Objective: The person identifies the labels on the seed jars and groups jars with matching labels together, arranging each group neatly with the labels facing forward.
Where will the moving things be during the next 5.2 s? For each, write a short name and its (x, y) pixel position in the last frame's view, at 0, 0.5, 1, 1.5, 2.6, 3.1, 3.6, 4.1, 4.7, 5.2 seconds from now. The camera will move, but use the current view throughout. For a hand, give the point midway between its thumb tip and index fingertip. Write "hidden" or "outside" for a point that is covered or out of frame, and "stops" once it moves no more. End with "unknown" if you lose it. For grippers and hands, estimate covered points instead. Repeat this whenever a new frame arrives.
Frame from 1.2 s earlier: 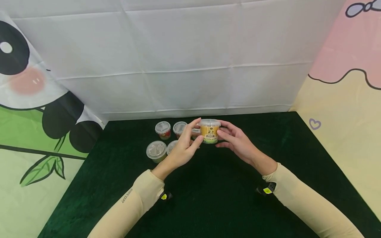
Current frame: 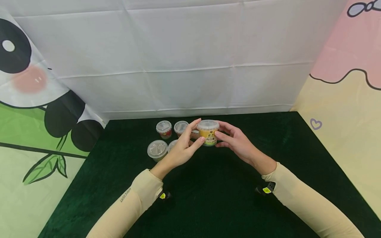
yellow-labeled seed jar: (208, 132) (207, 133) (207, 133) (206, 135) (204, 135) (204, 136) (203, 136) (203, 136) (200, 141) (200, 143)
left hand: (197, 129) (196, 130) (195, 130) (195, 129) (191, 128) (190, 129) (190, 129) (189, 131) (189, 136) (190, 141)

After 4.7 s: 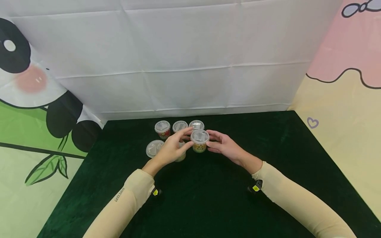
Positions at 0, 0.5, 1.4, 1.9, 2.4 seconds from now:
left hand: (188, 135) (189, 140) (189, 146) stops
right hand: (202, 136) (200, 139) (198, 142) stops

